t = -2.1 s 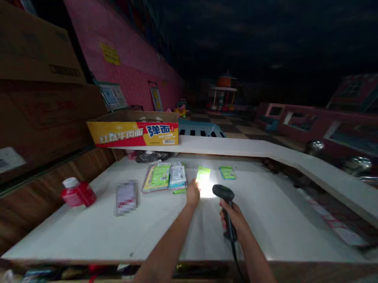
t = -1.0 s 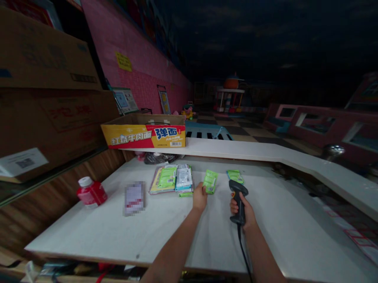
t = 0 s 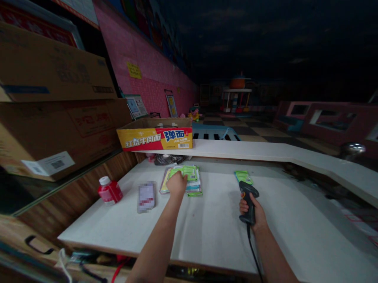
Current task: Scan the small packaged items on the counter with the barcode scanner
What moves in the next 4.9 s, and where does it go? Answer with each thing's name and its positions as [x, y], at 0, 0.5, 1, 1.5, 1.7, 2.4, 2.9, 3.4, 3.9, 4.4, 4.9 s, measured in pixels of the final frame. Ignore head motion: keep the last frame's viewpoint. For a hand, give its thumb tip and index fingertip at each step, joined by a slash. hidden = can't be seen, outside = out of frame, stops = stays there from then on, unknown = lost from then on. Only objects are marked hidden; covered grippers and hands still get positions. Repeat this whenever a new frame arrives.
black barcode scanner: [249, 200] [249, 200] [249, 200] [259, 200] [260, 201] [257, 200] [252, 202] [245, 216] [243, 202] [247, 202] [248, 203]
small green packet: [243, 177] [243, 177] [243, 177] [243, 177] [244, 174] [222, 186] [219, 178] [217, 178] [217, 178] [220, 184] [182, 171]
left hand: [185, 176]/[182, 178] [191, 184]/[194, 178] [203, 184]/[206, 180] [237, 185]/[241, 182] [244, 182]/[246, 176] [220, 194]/[213, 184] [214, 186]/[217, 189] [212, 186]/[214, 189] [213, 187]/[216, 189] [214, 191]/[217, 193] [180, 173]/[179, 176]
right hand: [248, 193]/[244, 195] [248, 194]/[244, 195] [249, 192]/[245, 195] [259, 192]/[255, 195] [261, 192]/[256, 195] [257, 193]/[254, 195] [249, 192]/[247, 196] [238, 206]/[239, 213] [240, 194]/[237, 199] [247, 195]/[243, 198] [248, 196]/[243, 199]

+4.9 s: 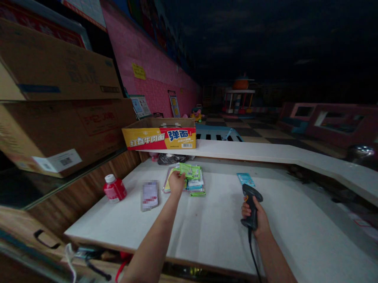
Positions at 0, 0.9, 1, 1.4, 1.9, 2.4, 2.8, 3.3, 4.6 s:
black barcode scanner: [252, 204] [251, 202] [251, 202] [262, 203] [261, 203] [260, 204] [261, 205] [252, 204] [252, 203]
small blue packet: [245, 179] [245, 179] [245, 179] [245, 179] [238, 180] [224, 189] [229, 188] [220, 182] [224, 184]
left hand: [183, 172]/[183, 175] [200, 178]/[203, 172] [207, 180]/[210, 174] [239, 188]/[243, 183] [235, 187]/[237, 184] [226, 191]/[216, 188] [220, 191]/[220, 191] [213, 187]/[215, 187] [217, 190]/[218, 190]
right hand: [251, 197]/[247, 199] [251, 195]/[246, 197] [252, 195]/[246, 197] [264, 195]/[258, 198] [264, 195]/[257, 198] [263, 197]/[257, 199] [263, 196]/[257, 199] [250, 194]/[247, 199] [254, 197]/[249, 198]

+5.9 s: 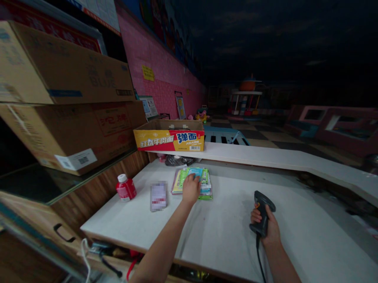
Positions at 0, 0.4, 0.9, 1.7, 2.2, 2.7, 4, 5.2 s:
black barcode scanner: [262, 211] [262, 211] [263, 211] [257, 220] [260, 224] [270, 212] [272, 210] [275, 214]
small blue packet: [196, 173] [196, 174] [194, 173] [226, 187] [226, 188] [227, 191] [247, 181] [247, 182]
left hand: [199, 182]/[199, 177] [196, 178]/[187, 174] [192, 178]/[187, 175] [222, 194]/[222, 196] [222, 194]/[222, 196] [224, 194]/[222, 192] [250, 194]/[249, 186] [193, 177]/[188, 175]
right hand: [264, 206]/[258, 205] [264, 205]/[258, 205] [264, 204]/[258, 205] [253, 210]/[250, 215] [256, 214]/[253, 220] [273, 203]/[263, 205] [274, 202]/[267, 203] [276, 208]/[269, 208]

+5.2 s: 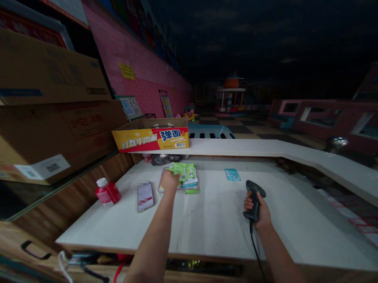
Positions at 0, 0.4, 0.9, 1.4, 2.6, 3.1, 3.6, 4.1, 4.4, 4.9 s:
black barcode scanner: [255, 199] [253, 198] [238, 208] [241, 219] [252, 194] [251, 194] [251, 193] [251, 194] stops
small green packet: [177, 168] [203, 179] [207, 185] [207, 185] [217, 176] [217, 173] [222, 170] stops
left hand: [179, 174]/[174, 173] [205, 184]/[202, 182] [207, 189]/[205, 189] [206, 190]/[205, 190] [215, 178]/[215, 179] [223, 184]/[223, 179] [230, 182]/[231, 177] [221, 179]/[222, 176] [195, 171]/[192, 170] [191, 172]/[183, 171]
right hand: [255, 193]/[250, 194] [254, 190]/[249, 193] [233, 199]/[233, 204] [233, 213]/[235, 218] [252, 187]/[247, 189] [251, 187]/[246, 189] [251, 186]/[247, 189] [251, 188]/[246, 190] stops

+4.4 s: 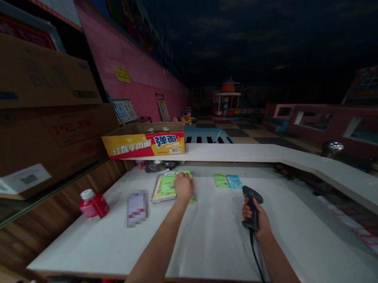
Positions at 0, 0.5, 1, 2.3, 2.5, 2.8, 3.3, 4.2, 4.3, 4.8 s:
black barcode scanner: [252, 206] [252, 207] [252, 206] [242, 232] [243, 234] [242, 230] [256, 209] stops
small green packet: [185, 176] [185, 176] [185, 177] [203, 193] [203, 193] [203, 193] [209, 197] [234, 178] stops
left hand: [191, 179]/[189, 177] [188, 180]/[179, 179] [188, 180]/[176, 173] [201, 196]/[201, 197] unknown
right hand: [252, 199]/[247, 201] [251, 199]/[248, 201] [251, 199]/[247, 200] [234, 223]/[233, 227] [235, 224]/[234, 230] [236, 219]/[234, 224] [255, 201]/[250, 205] [255, 198]/[250, 202] stops

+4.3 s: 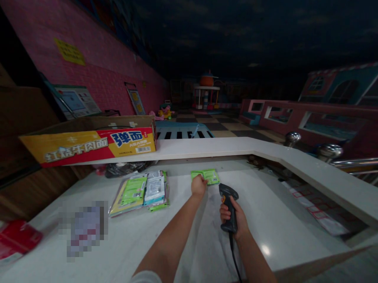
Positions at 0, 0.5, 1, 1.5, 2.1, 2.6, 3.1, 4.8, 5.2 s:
black barcode scanner: [229, 205] [228, 205] [230, 207] [231, 210] [230, 210] [227, 211] [215, 236] [228, 204] [228, 205]
small green packet: [133, 189] [133, 189] [133, 189] [134, 189] [141, 179] [181, 193] [181, 194] [196, 178] [196, 178]
left hand: [207, 181]/[206, 182] [210, 184]/[212, 179] [187, 185]/[189, 179] [139, 195]/[126, 196] [139, 186]/[138, 185] [180, 201]/[178, 199] [179, 201]/[178, 198] [193, 181]/[192, 183] [195, 186]/[192, 181]
right hand: [229, 197]/[224, 200] [229, 197]/[224, 200] [228, 200]/[224, 202] [228, 203]/[225, 203] [228, 202]/[226, 204] [224, 202]/[221, 206] [206, 229]/[207, 233] [227, 195]/[222, 199] [227, 196]/[223, 199]

